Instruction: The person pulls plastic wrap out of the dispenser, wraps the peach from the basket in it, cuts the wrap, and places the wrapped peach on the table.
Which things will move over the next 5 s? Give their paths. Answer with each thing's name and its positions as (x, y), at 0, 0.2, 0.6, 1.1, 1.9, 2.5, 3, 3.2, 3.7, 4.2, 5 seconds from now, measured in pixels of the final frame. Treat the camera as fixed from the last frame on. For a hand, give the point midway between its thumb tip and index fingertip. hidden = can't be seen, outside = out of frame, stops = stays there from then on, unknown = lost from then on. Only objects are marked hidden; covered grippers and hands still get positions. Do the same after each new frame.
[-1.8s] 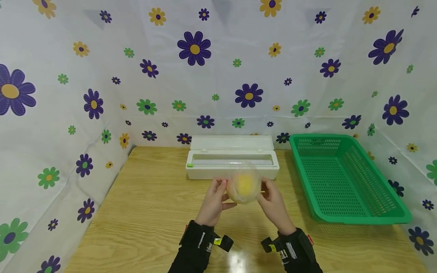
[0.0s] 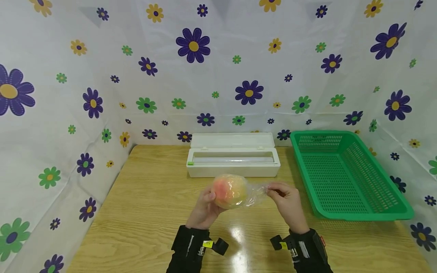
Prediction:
peach in clear plastic wrap: (230, 191) (237, 194) (244, 202) (243, 193) (239, 190) (242, 198) (240, 190) (242, 192) (245, 197) stops
left hand: (215, 184) (222, 187) (230, 193) (229, 188) (234, 188) (236, 195) (233, 186) (235, 189) (238, 197) (234, 189) (224, 191)
right hand: (255, 185) (249, 185) (245, 189) (250, 179) (239, 180) (232, 187) (245, 179) (240, 182) (234, 193) (238, 187) (239, 190)

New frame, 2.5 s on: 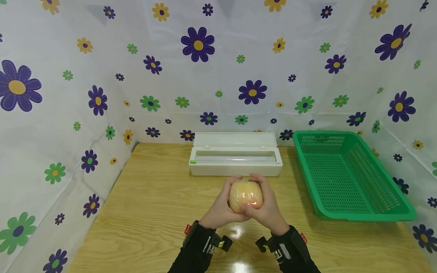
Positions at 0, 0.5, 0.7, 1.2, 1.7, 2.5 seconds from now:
left hand: (239, 193) (236, 184) (238, 188) (241, 195) (236, 188) (226, 190)
right hand: (235, 186) (249, 177) (243, 181) (237, 191) (241, 186) (242, 189)

